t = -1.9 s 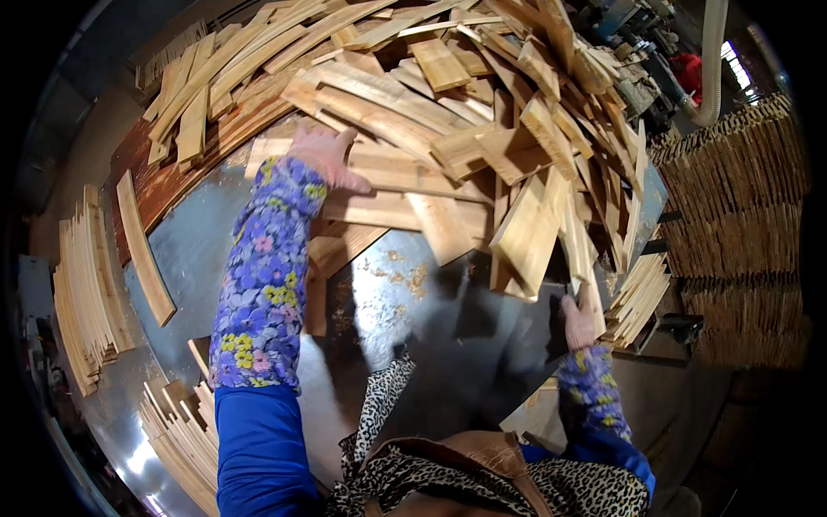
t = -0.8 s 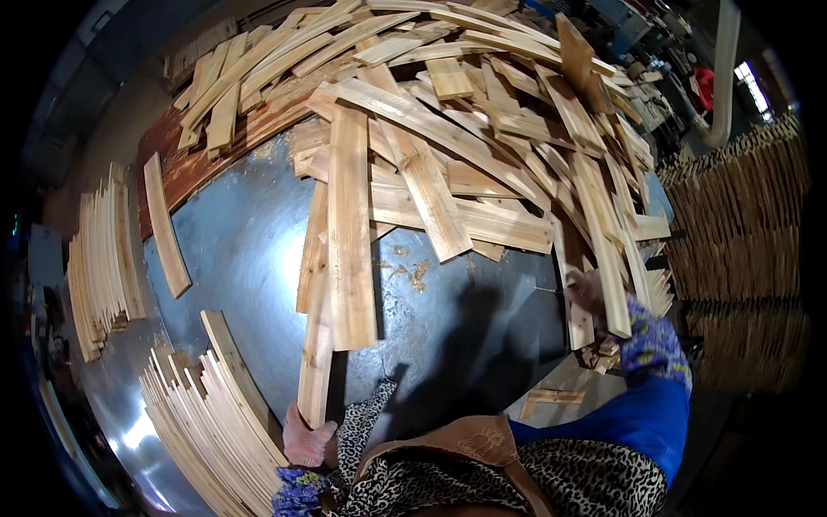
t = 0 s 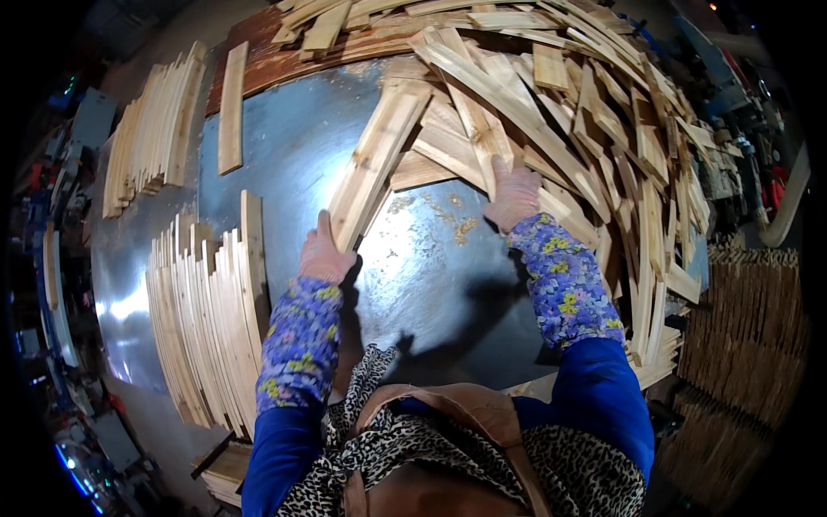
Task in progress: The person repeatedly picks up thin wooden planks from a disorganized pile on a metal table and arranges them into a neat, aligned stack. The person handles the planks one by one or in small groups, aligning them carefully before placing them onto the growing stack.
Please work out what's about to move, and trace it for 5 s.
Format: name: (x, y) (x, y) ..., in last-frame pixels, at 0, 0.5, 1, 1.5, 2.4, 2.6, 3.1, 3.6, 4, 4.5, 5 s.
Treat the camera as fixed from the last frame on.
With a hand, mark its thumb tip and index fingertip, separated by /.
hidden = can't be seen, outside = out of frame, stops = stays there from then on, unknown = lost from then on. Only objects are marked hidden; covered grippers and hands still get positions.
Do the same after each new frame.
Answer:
long pale wooden plank: (392, 162) (316, 262) (318, 307) (310, 308) hidden hidden hidden hidden hidden hidden hidden
wide pale wooden plank: (376, 163) (307, 262) (317, 297) (303, 308) hidden hidden hidden hidden hidden hidden hidden
knotty wooden plank: (481, 127) (354, 232) (330, 292) (326, 301) hidden hidden hidden hidden hidden hidden hidden
tan wooden plank: hidden (397, 152) (397, 152) (397, 152) (390, 155) (392, 151) (336, 223) (364, 265) (287, 293) (289, 319) hidden
long wide wooden plank: (517, 110) (517, 110) (517, 110) (517, 110) (484, 115) (462, 124) (452, 268) (421, 255) (292, 303) (293, 325) (293, 325)
broad knotty wooden plank: hidden (472, 164) (472, 164) (472, 164) (472, 164) (472, 164) (384, 242) (377, 247) (377, 247) (408, 273) (332, 324)
orange-tinted wooden plank: hidden hidden hidden hidden (356, 207) (356, 207) (356, 207) (356, 207) (356, 207) (352, 186) (333, 281)
medium wooden plank: hidden hidden hidden hidden hidden hidden hidden hidden (400, 295) (402, 267) (405, 242)
left hand: (353, 252)/(325, 212) (326, 315)/(338, 307) (332, 370)/(319, 344) (329, 383)/(317, 352) (406, 215)/(376, 182) (396, 202)/(361, 179) (383, 287)/(355, 266) (360, 277)/(349, 272) (296, 324)/(284, 309) (416, 273)/(388, 266) (304, 301)/(357, 291)
right hand: (495, 202)/(501, 157) (350, 235)/(359, 214) (325, 348)/(333, 322) (323, 311)/(323, 303) (527, 124)/(553, 116) (505, 133)/(535, 125) (407, 298)/(405, 237) (389, 176)/(371, 191) (301, 325)/(299, 316) (415, 234)/(436, 221) (391, 214)/(420, 187)

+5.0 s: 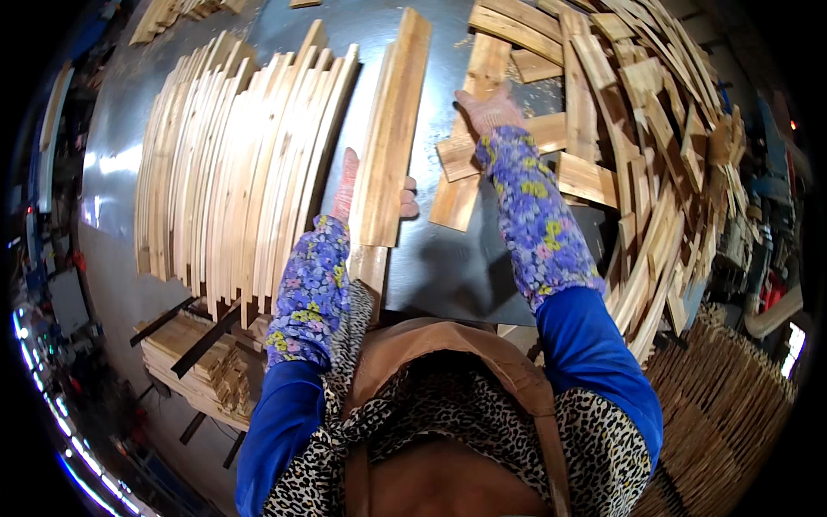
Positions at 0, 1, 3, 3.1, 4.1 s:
broad knotty wooden plank: (367, 181) (337, 151) hidden hidden hidden
orange-tinted wooden plank: (394, 129) (352, 148) hidden hidden hidden
slender pale wooden plank: hidden hidden (627, 281) (627, 281) (488, 174)
narrow pale wooden plank: hidden hidden (675, 300) (673, 302) (650, 299)
left hand: (341, 148)/(403, 159) (329, 240)/(311, 200) (570, 283)/(559, 275) (582, 295)/(571, 291) (409, 256)/(391, 235)
right hand: (468, 99)/(502, 91) (488, 122)/(521, 102) (660, 227)/(679, 229) (668, 234)/(687, 240) (626, 327)/(649, 313)

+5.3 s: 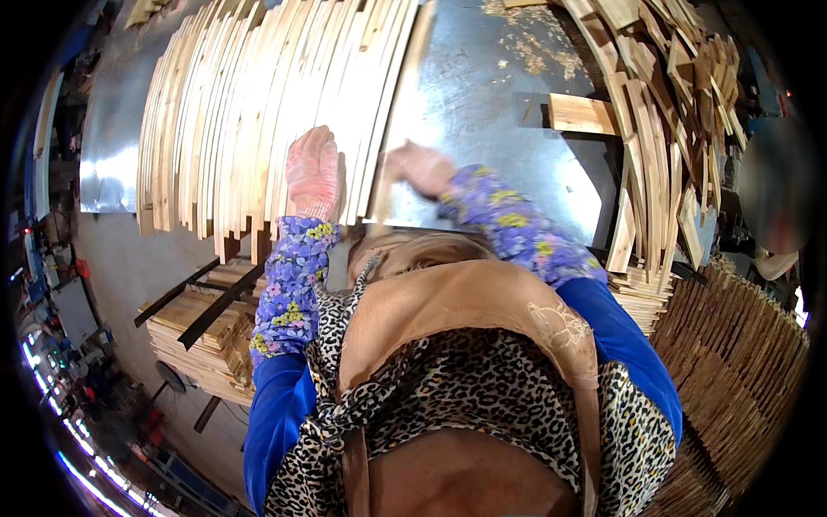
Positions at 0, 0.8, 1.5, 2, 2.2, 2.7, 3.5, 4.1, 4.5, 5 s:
brownish wooden plank: hidden (586, 118) (472, 131) (450, 221) (415, 239) (512, 9) hidden hidden hidden hidden
dark-streaked wooden plank: hidden hidden (490, 53) (490, 53) (490, 53) (477, 32) (403, 93) hidden hidden hidden
small bunch of wooden planks: hidden (622, 143) (629, 117) (562, 120) (560, 113) (544, 87) (421, 101) hidden hidden hidden
wide plank with dark knots: hidden hidden hidden hidden hidden hidden (610, 182) (558, 146) (476, 138) (498, 93)
smooth tan wooden plank: hidden hidden hidden hidden hidden hidden (579, 108) (579, 108) (557, 98) (504, 201)
left hand: (329, 145)/(323, 134) (563, 127)/(569, 90) (429, 230)/(408, 180) (387, 310)/(371, 261) (372, 341)/(336, 303) (478, 113)/(449, 71) (407, 202)/(390, 155) (554, 172)/(540, 168) (463, 144)/(453, 144) (481, 133)/(479, 118)
right hand: (381, 156)/(403, 145) (626, 218)/(649, 188) (652, 146)/(642, 128) (580, 130)/(553, 132) (576, 128)/(553, 127) (552, 113)/(565, 101) (497, 175)/(508, 140) (563, 169)/(569, 142) (569, 156)/(575, 125) (499, 153)/(479, 145)

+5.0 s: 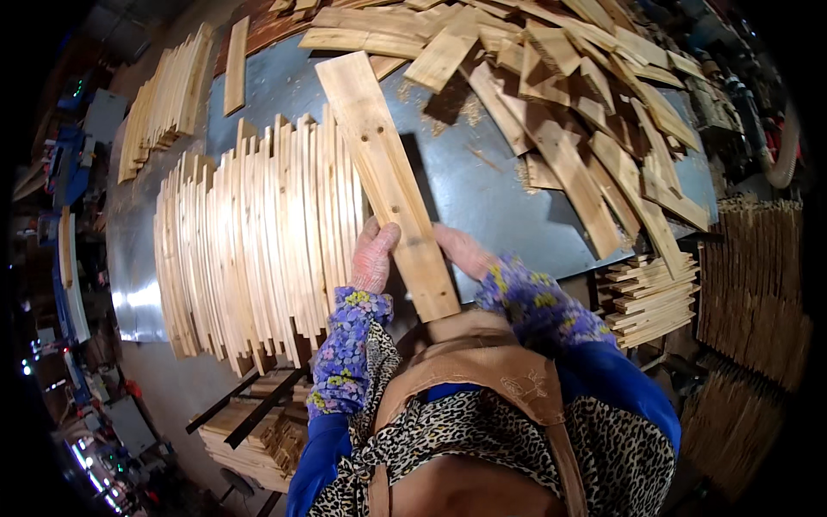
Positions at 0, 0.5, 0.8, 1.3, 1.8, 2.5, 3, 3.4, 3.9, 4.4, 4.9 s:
wide plank with dark knots: (390, 185) (477, 201) (373, 242) (169, 283) (167, 310) (167, 310) (167, 310) (167, 310) (167, 310) (167, 310) (155, 292)
smooth tan wooden plank: (433, 278) (374, 207) hidden hidden hidden hidden hidden hidden hidden hidden hidden
large bundle of aligned planks: (278, 239) (278, 239) (278, 239) (278, 239) (284, 263) (275, 235) (240, 216) (99, 166) (215, 308) (290, 282) (281, 244)
left hand: (394, 224)/(396, 208) (478, 233)/(458, 183) (375, 233)/(385, 208) (189, 285)/(168, 288) (235, 347)/(249, 343) (212, 269)/(219, 260) (186, 269)/(202, 250) (47, 251)/(60, 213) (132, 304)/(147, 288) (234, 306)/(239, 288) (175, 312)/(151, 311)
right hand: (425, 232)/(412, 229) (521, 249)/(508, 233) (526, 201)/(525, 173) (532, 229)/(552, 203) (387, 198)/(403, 184) (389, 115)/(375, 129) (351, 95)/(341, 107) outside (332, 200)/(318, 176) (397, 249)/(386, 243) (350, 192)/(349, 184)

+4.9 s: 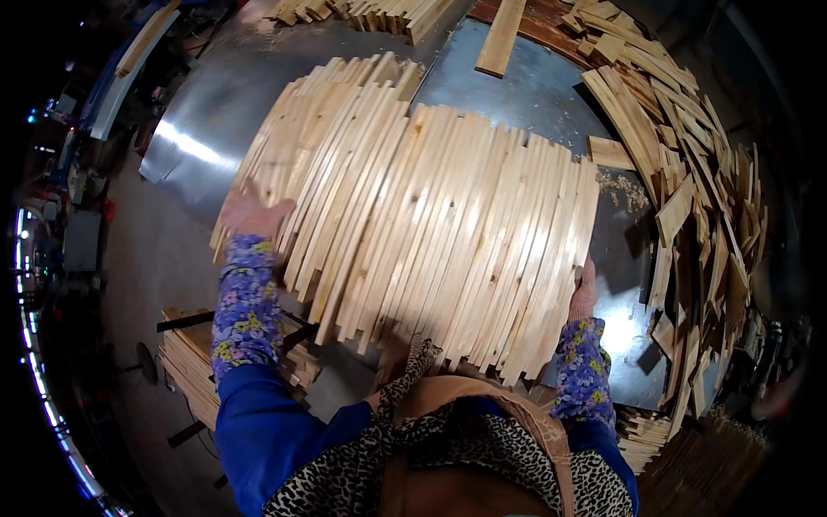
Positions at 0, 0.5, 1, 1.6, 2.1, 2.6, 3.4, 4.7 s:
wide plank with dark knots: (278, 162) (245, 140) (256, 143) (242, 166) (250, 149) (259, 134) (260, 144) (260, 144)
large bundle of aligned planks: (472, 239) (388, 195) (322, 171) stops
short wooden plank: hidden hidden hidden (332, 130) (278, 151) hidden hidden hidden
thin pale wooden plank: hidden hidden hidden hidden hidden hidden (674, 139) (576, 208)
left hand: (287, 204)/(249, 177) (252, 169)/(234, 143) (256, 180)/(241, 150) (286, 197)/(269, 169) (262, 126)/(264, 77) (253, 188)/(230, 157) (600, 159)/(602, 131) (467, 258)/(462, 253)
right hand: (588, 259)/(574, 246) (497, 184)/(491, 178) (357, 183)/(395, 185) (331, 76)/(347, 80) (254, 93)/(249, 92) (415, 193)/(436, 177) (680, 152)/(689, 158) (575, 220)/(583, 208)

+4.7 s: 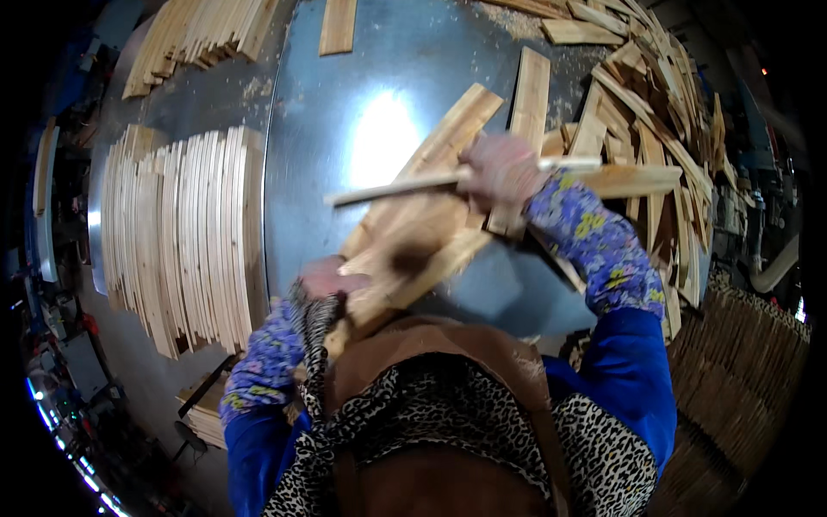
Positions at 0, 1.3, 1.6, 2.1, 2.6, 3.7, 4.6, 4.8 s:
thin pale wooden plank: (459, 180) (414, 182) (416, 183) (254, 242) (246, 264) stops
golden knotty wooden plank: (607, 181) (559, 173) (475, 190) (267, 251) (247, 278) stops
wide brown-grained plank: (420, 168) (409, 231) (409, 231) (409, 231) (398, 230) (292, 230) (282, 235) (284, 236)
long yellowish wooden plank: (420, 278) (389, 317) (389, 317) (389, 317) (382, 299) (324, 251) (315, 237) (343, 239)
straight pale wooden plank: (527, 116) (527, 116) (527, 116) (527, 116) (524, 115) (350, 208) (338, 203) (369, 203)
left hand: (359, 277)/(355, 270) (366, 205)/(350, 184) (389, 258)/(364, 217) (294, 331)/(277, 308) (383, 319)/(365, 280) (344, 292)/(337, 266) (318, 313)/(313, 294) (314, 332)/(306, 314)
right hand: (464, 191)/(475, 168) (521, 157)/(525, 169) (456, 205)/(476, 185) (290, 310)/(301, 267) (492, 199)/(532, 172) (346, 262)/(380, 225) (314, 258)/(353, 231) (346, 246)/(373, 223)

